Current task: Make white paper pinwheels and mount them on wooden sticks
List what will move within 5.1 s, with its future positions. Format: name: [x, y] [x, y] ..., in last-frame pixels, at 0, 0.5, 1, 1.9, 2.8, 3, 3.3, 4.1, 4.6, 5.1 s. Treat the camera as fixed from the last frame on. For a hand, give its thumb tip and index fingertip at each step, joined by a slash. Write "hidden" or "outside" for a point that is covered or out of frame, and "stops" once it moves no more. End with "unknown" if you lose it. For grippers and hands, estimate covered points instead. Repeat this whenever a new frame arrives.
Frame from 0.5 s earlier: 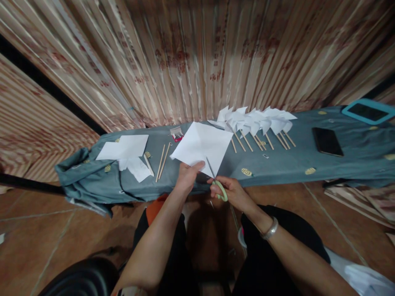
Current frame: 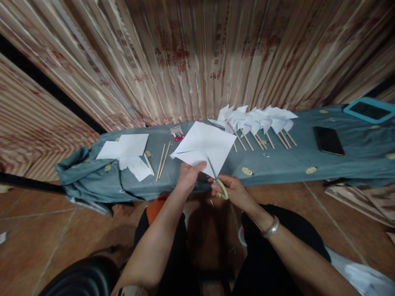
white paper square with diagonal slits: [204, 148] [206, 149] [207, 148] [207, 149] [195, 148] [202, 159] [206, 170] [195, 146] [181, 143] [186, 143]
green-handled scissors: [218, 181] [218, 179] [219, 179] [219, 178] [235, 170] [246, 159] [234, 163] [219, 154] [209, 185] [209, 182]
left hand: [207, 163]/[203, 159] [209, 163]/[205, 160] [210, 163]/[206, 160] [210, 164]/[207, 160] [194, 163]/[191, 154] [198, 174]/[196, 165] [201, 184]/[198, 176] [185, 150]/[187, 145] [171, 149]/[171, 144] [176, 149]/[175, 142]
right hand: [210, 185]/[208, 184] [210, 184]/[208, 184] [210, 184]/[210, 184] [210, 184]/[210, 186] [228, 171]/[225, 173] [241, 157]/[231, 158] [223, 170]/[223, 164] [208, 154]/[211, 155] [201, 190]/[198, 188] [202, 187]/[200, 188]

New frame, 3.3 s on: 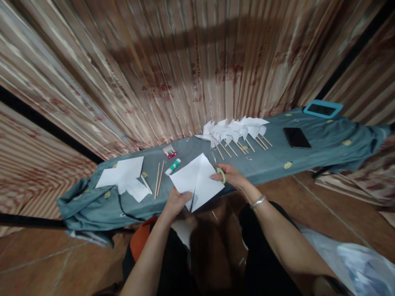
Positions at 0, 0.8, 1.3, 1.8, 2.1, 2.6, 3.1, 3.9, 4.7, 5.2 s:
white paper square with diagonal slits: [197, 181] [186, 161] [173, 161] [178, 160] [178, 160] [178, 160] [177, 160] [180, 161] [185, 162] [186, 162]
green-handled scissors: [219, 170] [206, 165] [202, 193] [201, 191] [201, 190] [201, 191] [201, 190] [201, 189] stops
left hand: [194, 194]/[192, 187] [178, 166]/[179, 162] [165, 168]/[165, 163] [169, 166]/[168, 161] [171, 166]/[168, 161] [170, 167]/[168, 161] [169, 167]/[168, 162] [172, 167]/[170, 162] [175, 168]/[174, 163] [176, 168]/[175, 164]
right hand: [210, 178]/[211, 173] [197, 166]/[200, 167] [195, 199]/[193, 199] [195, 196]/[195, 198] [195, 196]/[196, 198] [195, 197]/[197, 198] [195, 198]/[197, 198] [194, 197]/[197, 196] stops

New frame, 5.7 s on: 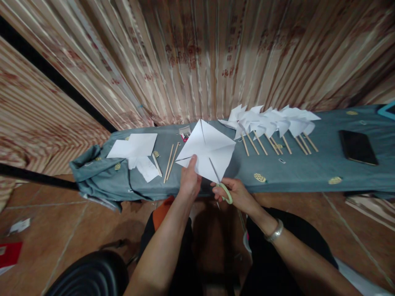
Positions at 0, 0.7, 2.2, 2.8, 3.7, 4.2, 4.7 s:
white paper square with diagonal slits: [207, 150] [207, 150] [217, 171] [237, 156] [199, 148] [205, 150] [206, 151]
green-handled scissors: [221, 183] [221, 183] [255, 168] [263, 161] [233, 191] stops
left hand: [195, 155]/[195, 150] [196, 155]/[195, 150] [208, 166]/[206, 164] [221, 165]/[223, 163] [207, 159]/[198, 147] [211, 161]/[202, 150] [212, 163]/[203, 151]
right hand: [210, 190]/[212, 190] [210, 189]/[211, 190] [240, 174]/[244, 164] [246, 160]/[249, 155] [225, 200]/[224, 202] stops

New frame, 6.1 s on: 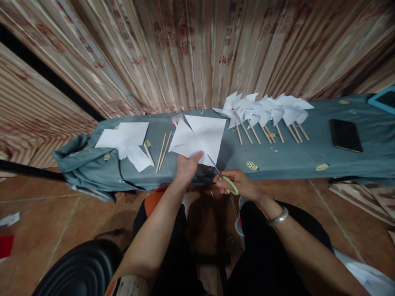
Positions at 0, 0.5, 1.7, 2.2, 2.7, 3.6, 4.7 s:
white paper square with diagonal slits: [199, 139] [201, 140] [204, 141] [205, 142] stops
left hand: [204, 151]/[193, 139] [206, 152]/[197, 142] [209, 154]/[200, 143] [209, 156]/[201, 144] [211, 156]/[203, 144] stops
right hand: [214, 185]/[213, 186] [214, 184]/[214, 185] [212, 182]/[213, 183] [212, 181]/[217, 180] [211, 180]/[215, 175] [212, 181]/[216, 177] [211, 181]/[216, 180]

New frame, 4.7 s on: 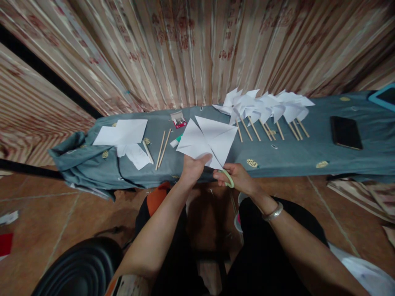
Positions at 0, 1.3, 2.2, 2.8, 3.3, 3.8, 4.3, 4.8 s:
white paper square with diagonal slits: [207, 141] [199, 151] stops
green-handled scissors: [223, 169] [234, 143] [227, 143] [226, 142] stops
green and white glue stick: [179, 140] [179, 140] [179, 140] [184, 134] [208, 158] [211, 141] [208, 135] [214, 132]
white glue stick cap: [173, 144] [173, 144] [173, 144] [182, 152] [194, 162] [176, 151] [181, 143] [180, 142]
left hand: [212, 154]/[204, 143] [202, 153]/[197, 148] [185, 152]/[189, 143] [184, 141]/[181, 139] [204, 167]/[201, 159] [180, 154]/[181, 147] [178, 146]/[182, 137] [201, 163]/[204, 152]
right hand: [211, 178]/[216, 177] [238, 147]/[239, 146] [228, 146]/[233, 143] [232, 146]/[229, 147] [211, 156]/[205, 153] [217, 131]/[215, 138] [209, 131]/[207, 135] [212, 133]/[213, 136]

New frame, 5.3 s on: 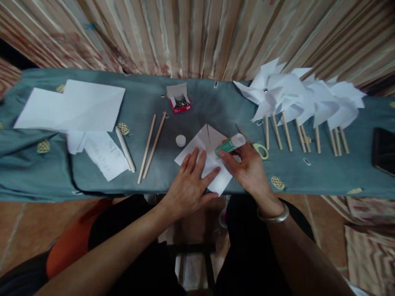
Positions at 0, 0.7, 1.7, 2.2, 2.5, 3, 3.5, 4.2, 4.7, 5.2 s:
green and white glue stick: [230, 145] [226, 143] [220, 151] [225, 150] [227, 148] [224, 146] [219, 148] [248, 135] [237, 137] [223, 141]
white glue stick cap: [181, 141] [181, 141] [181, 141] [181, 141] [181, 141] [181, 141] [181, 141] [181, 141] [182, 137] [194, 145]
right hand: [219, 152]/[222, 148] [215, 150]/[222, 149] [210, 159]/[217, 155] [216, 159]/[220, 156] [217, 157]/[222, 153] [215, 153]/[220, 151] [209, 158]/[214, 153] [254, 129]/[241, 135] [236, 136]/[230, 136] [223, 143]/[224, 141]

